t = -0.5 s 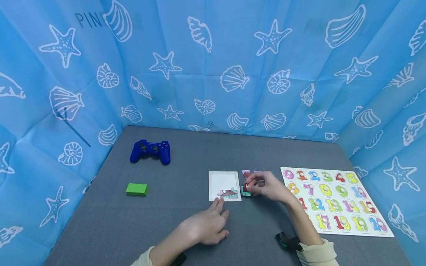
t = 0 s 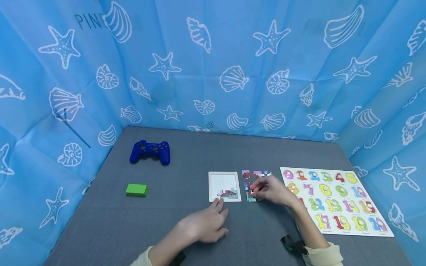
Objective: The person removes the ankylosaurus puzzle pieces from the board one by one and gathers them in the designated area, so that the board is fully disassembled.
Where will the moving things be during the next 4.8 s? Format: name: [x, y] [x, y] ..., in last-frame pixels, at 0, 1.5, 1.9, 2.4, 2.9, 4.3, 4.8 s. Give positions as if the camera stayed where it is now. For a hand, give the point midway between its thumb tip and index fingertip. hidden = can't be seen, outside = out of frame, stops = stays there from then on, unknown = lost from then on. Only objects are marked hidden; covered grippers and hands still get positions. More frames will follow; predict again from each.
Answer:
ankylosaurus puzzle piece, red body: [224, 194] [225, 194] [226, 193] [227, 193] [243, 193] [262, 200] [262, 200]
left hand: [232, 221] [220, 209] unknown
right hand: [256, 193] [228, 195] [228, 195] [229, 193] [246, 192] [259, 193] [239, 194]

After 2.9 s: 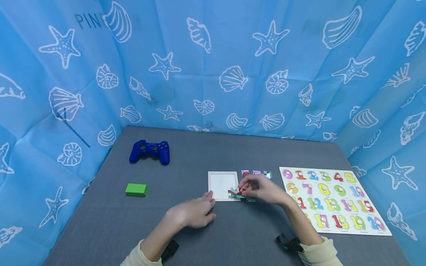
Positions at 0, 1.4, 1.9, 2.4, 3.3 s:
ankylosaurus puzzle piece, red body: [242, 193] [261, 200] stops
ankylosaurus puzzle piece, teal corner: [232, 194] [232, 194] [232, 194] [233, 193] [253, 189]
right hand: [245, 192] [259, 193] [238, 193] [238, 193] [259, 190]

